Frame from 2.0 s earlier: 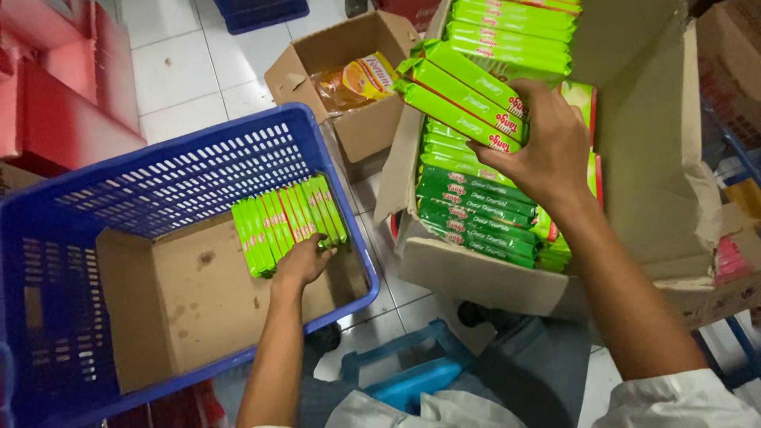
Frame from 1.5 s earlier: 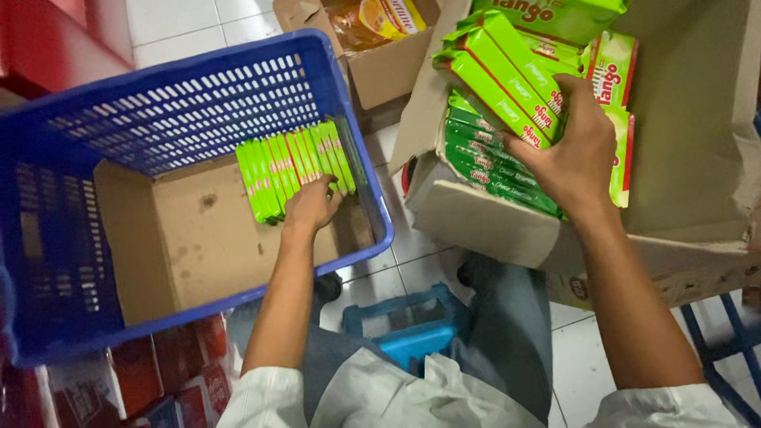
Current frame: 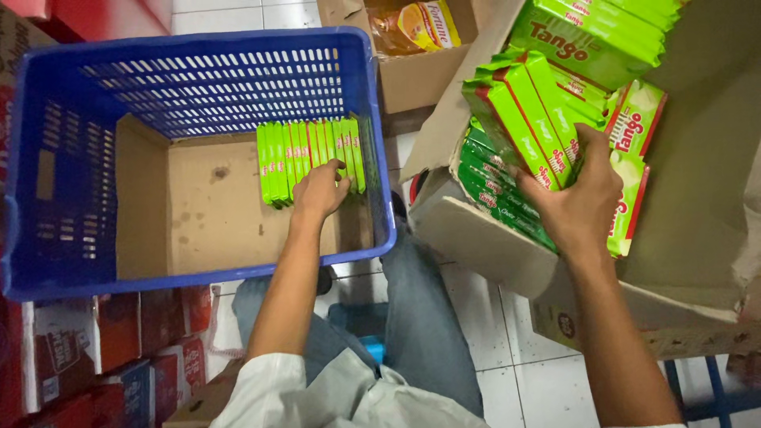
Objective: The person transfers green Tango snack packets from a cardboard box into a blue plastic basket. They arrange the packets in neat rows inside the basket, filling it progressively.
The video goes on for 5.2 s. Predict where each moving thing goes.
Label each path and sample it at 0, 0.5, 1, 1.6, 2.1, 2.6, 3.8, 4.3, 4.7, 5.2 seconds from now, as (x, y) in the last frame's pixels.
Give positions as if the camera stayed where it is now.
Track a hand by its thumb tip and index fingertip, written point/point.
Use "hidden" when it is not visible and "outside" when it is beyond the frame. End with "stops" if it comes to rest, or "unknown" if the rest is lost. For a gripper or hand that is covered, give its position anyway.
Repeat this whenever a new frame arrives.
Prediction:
bunch of green Tango packets with red edges: (526, 117) (326, 81) (265, 149) (232, 157) (236, 150) (247, 158) (240, 156) stops
bunch of lime green Tango packets: (591, 39) hidden hidden hidden hidden hidden (583, 11) (599, 19) outside (263, 140)
left hand: (350, 178)/(345, 163) (310, 157)/(251, 72) (226, 176)/(202, 153) (244, 174)/(204, 165) (235, 150)/(218, 158) (256, 173)/(240, 179) (353, 128)/(352, 122) (349, 125)/(351, 113) (371, 107)/(340, 22) (275, 167)/(250, 113)
right hand: (518, 172)/(576, 126) (359, 125)/(336, 79) (380, 159)/(348, 119) (383, 168)/(369, 143) (372, 147)/(365, 132) (470, 130)/(469, 96) (582, 68)/(621, 17) (589, 84)/(634, 21) (533, 90)/outside (304, 142)/(270, 94)

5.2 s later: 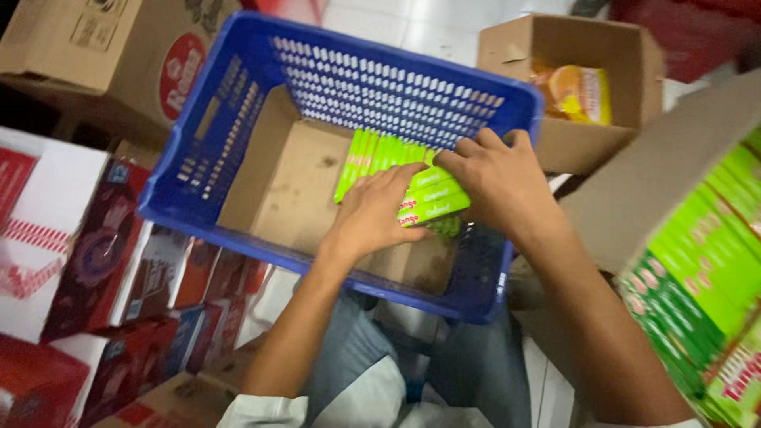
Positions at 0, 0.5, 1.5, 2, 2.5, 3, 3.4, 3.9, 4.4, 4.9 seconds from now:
bunch of lime green Tango packets: (430, 195) (316, 149) (335, 151) (327, 148) (338, 154) stops
left hand: (420, 216)/(419, 157) (314, 160)/(289, 145) (335, 145)/(319, 150) (343, 154)/(329, 140) (367, 174)/(356, 148) (426, 228)/(423, 216) (449, 209)/(427, 209) (447, 209)/(427, 211) (451, 217)/(434, 205) (473, 163)/(472, 143)
right hand: (462, 205)/(453, 151) (435, 173)/(443, 145) (426, 167)/(438, 144) (417, 184)/(429, 173) (436, 234)/(429, 199) outside outside outside outside (758, 185)/outside

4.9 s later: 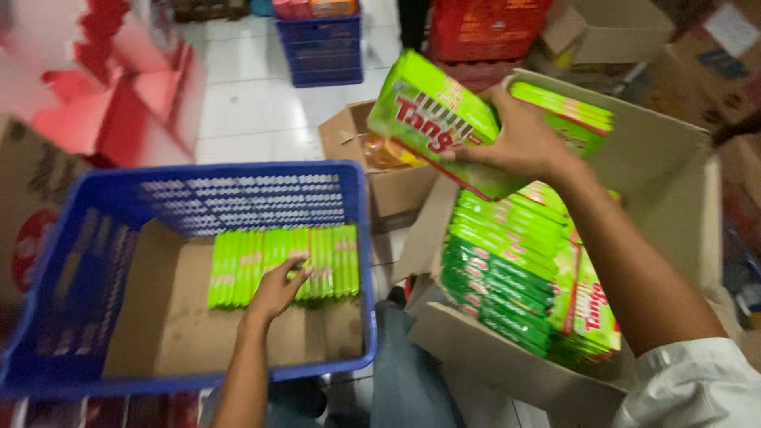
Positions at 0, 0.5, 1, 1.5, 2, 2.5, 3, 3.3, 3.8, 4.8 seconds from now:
bunch of lime green Tango packets: (442, 125) (266, 266) (194, 267) (177, 277) (197, 265) (202, 268) (194, 274) stops
bunch of green Tango packets with red edges: (564, 113) hidden hidden hidden hidden hidden hidden hidden hidden (541, 106)
left hand: (317, 233)/(315, 217) (263, 289)/(251, 247) (150, 286)/(135, 280) (201, 290)/(163, 287) (203, 264)/(179, 273) (218, 262)/(194, 264) (222, 250)/(198, 251) (223, 251)/(198, 245) (293, 296)/(285, 275) (301, 292)/(294, 281)
right hand: (447, 186)/(447, 120) (286, 283)/(271, 244) (275, 220)/(271, 201) (290, 230)/(291, 210) (294, 237)/(294, 215) (298, 243)/(301, 229) (299, 223)/(297, 213) (272, 230)/(265, 218) (503, 295)/(500, 284) (549, 143)/(587, 111)

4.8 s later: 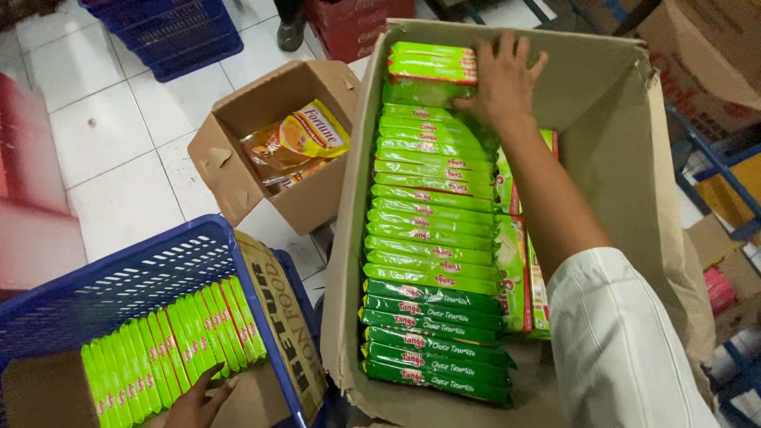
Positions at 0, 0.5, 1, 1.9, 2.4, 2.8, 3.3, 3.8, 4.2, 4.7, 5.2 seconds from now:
bunch of green Tango packets with red edges: (435, 69) (443, 104) (241, 234) outside outside (64, 410) (68, 400) (57, 413) stops
left hand: (232, 378)/(224, 359) (247, 367)/(237, 346) (156, 393)/(141, 362) outside outside (90, 416)/outside (95, 392)/(57, 412) (92, 385)/(63, 395) outside outside outside/(164, 421)
right hand: (459, 115)/(492, 61) (467, 140)/(493, 89) (300, 307)/(251, 203) (152, 404)/(130, 381) outside/(102, 404) outside/(86, 408) outside/(91, 403) outside/(90, 403) (110, 427)/(95, 397) (117, 423)/(103, 393) (129, 395)/(131, 362)

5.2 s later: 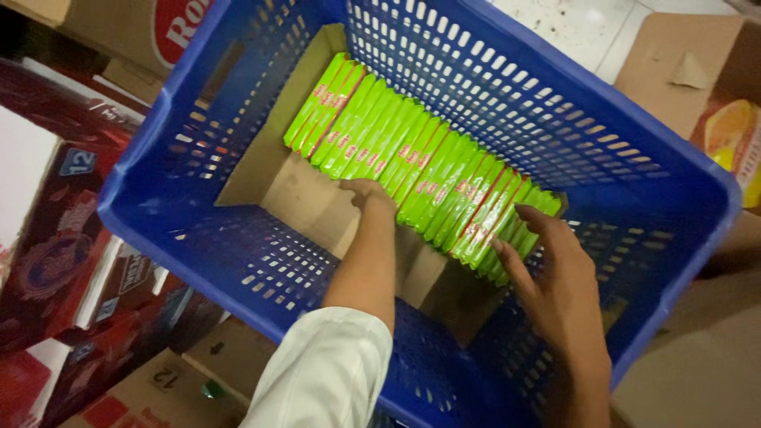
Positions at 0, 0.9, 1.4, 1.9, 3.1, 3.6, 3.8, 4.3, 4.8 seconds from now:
left hand: (323, 182)/(349, 194) (370, 182)/(361, 219) (453, 199)/(417, 165) (514, 243)/(531, 216) (463, 253)/(483, 266) (465, 266)/(483, 255) (482, 256)/(516, 245) (437, 254)/(490, 240) (471, 244)/(503, 217)
right hand: (491, 243)/(508, 210) (619, 206)/(615, 200) (700, 228)/(682, 212) outside outside/(732, 244) (754, 246)/(714, 230) (741, 242)/(710, 227) (740, 244)/(713, 233) (729, 246)/(706, 238)

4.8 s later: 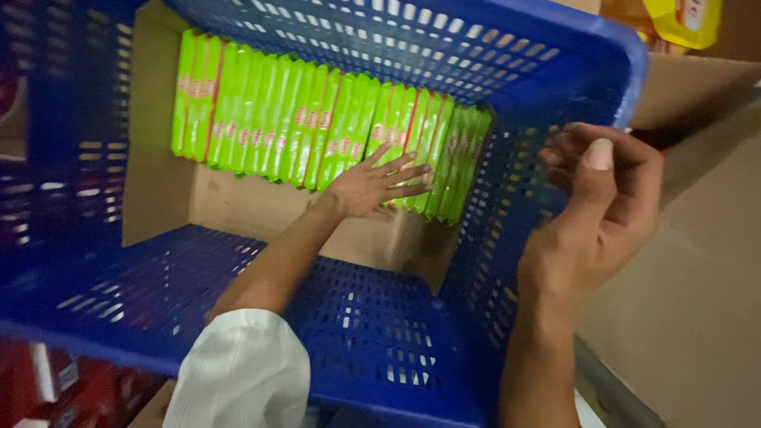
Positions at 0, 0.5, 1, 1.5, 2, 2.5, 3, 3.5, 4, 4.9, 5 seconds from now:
bunch of green Tango packets with red edges: (196, 95) (196, 95) (196, 95) (196, 95) (196, 95) (200, 95) (207, 95) (195, 93) (206, 93) (190, 114) (192, 112)
left hand: (412, 203)/(436, 162) (267, 182)/(284, 200) (259, 195)/(279, 213) (244, 155)/(262, 183) (210, 143)/(228, 169) (207, 96)/(178, 107) (247, 76)/(192, 76) (219, 96)/(192, 83) (236, 90)/(192, 76) (163, 163)/(191, 173) (168, 168)/(195, 171)
right hand: (622, 153)/(602, 147) (579, 170)/(564, 162) (577, 173)/(561, 168) (587, 167)/(575, 166) (554, 171)/(543, 167) (543, 171)/(536, 165) (627, 191)/(620, 152) (605, 169)/(586, 173) (491, 189)/(497, 172) (452, 177)/(461, 158) (452, 175)/(459, 156)

